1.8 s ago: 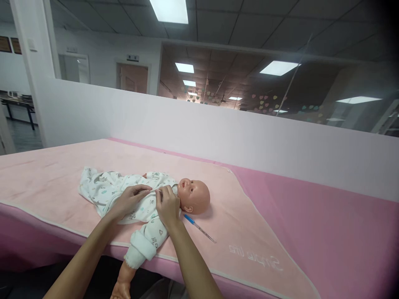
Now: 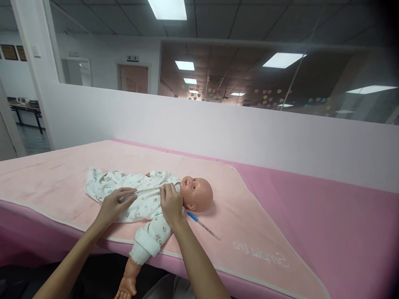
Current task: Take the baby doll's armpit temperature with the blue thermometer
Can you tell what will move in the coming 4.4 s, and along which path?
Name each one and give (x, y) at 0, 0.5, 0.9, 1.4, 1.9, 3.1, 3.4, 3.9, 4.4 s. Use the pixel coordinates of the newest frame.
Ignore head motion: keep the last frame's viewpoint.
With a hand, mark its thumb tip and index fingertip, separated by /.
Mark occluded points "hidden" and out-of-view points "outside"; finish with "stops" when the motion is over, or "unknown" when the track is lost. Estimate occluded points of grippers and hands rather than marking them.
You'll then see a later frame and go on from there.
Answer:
left hand: (136, 196)/(137, 191) (136, 195)/(136, 193) (137, 195)/(139, 185) (136, 194)/(137, 194) (124, 178)/(124, 177) (163, 167)/(165, 175) (163, 174)/(167, 169) (161, 176)/(164, 178) (164, 175)/(164, 177)
right hand: (162, 187)/(162, 189) (162, 187)/(161, 189) (162, 187)/(161, 190) (162, 187)/(161, 190) (184, 201)/(180, 195) (177, 179)/(173, 181) (170, 181)/(168, 183) (168, 181)/(167, 183) (164, 183)/(161, 182)

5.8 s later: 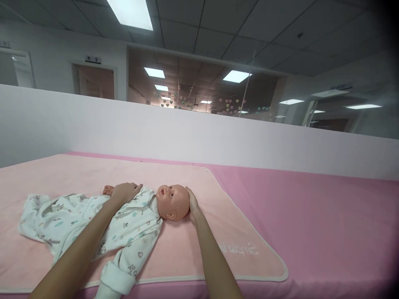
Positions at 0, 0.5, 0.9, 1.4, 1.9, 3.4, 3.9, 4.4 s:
left hand: (142, 185)/(137, 190) (142, 185)/(136, 191) (142, 185)/(137, 191) (142, 185)/(136, 192) (142, 184)/(136, 192) (142, 183)/(142, 183) (146, 201)/(151, 189) (142, 185)/(143, 181)

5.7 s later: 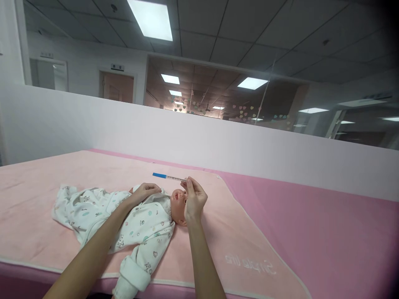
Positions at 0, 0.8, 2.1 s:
blue-tipped thermometer: (170, 177) (193, 243) (190, 241)
left hand: (161, 189)/(161, 193) (161, 194)/(162, 195) (160, 197)/(160, 196)
right hand: (189, 180)/(188, 178) (207, 252)/(201, 250) (160, 201)/(156, 200)

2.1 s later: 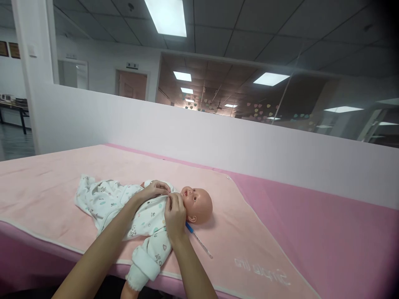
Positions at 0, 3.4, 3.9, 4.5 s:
white patterned baby onesie: (132, 212) (140, 209) (134, 210) (134, 211)
left hand: (170, 194)/(170, 193) (133, 221)/(126, 166) (150, 206)/(158, 197) (151, 205)/(155, 201)
right hand: (170, 197)/(166, 196) (170, 200)/(163, 190) (158, 202)/(155, 197) (161, 200)/(158, 201)

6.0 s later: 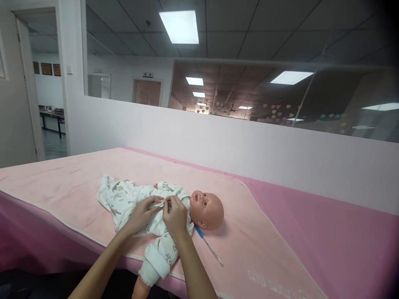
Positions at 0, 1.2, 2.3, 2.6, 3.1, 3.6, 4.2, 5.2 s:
left hand: (161, 205)/(163, 204) (160, 202)/(165, 200) (162, 206)/(165, 199) (157, 208)/(158, 202) (147, 208)/(148, 203) (149, 209)/(152, 203) (148, 207)/(150, 204) (145, 208)/(149, 207)
right hand: (168, 202)/(166, 204) (164, 209)/(161, 198) (162, 204)/(161, 200) (168, 203)/(164, 201) (147, 205)/(148, 202) (152, 206)/(151, 207) (151, 204)/(148, 205) (151, 205)/(146, 203)

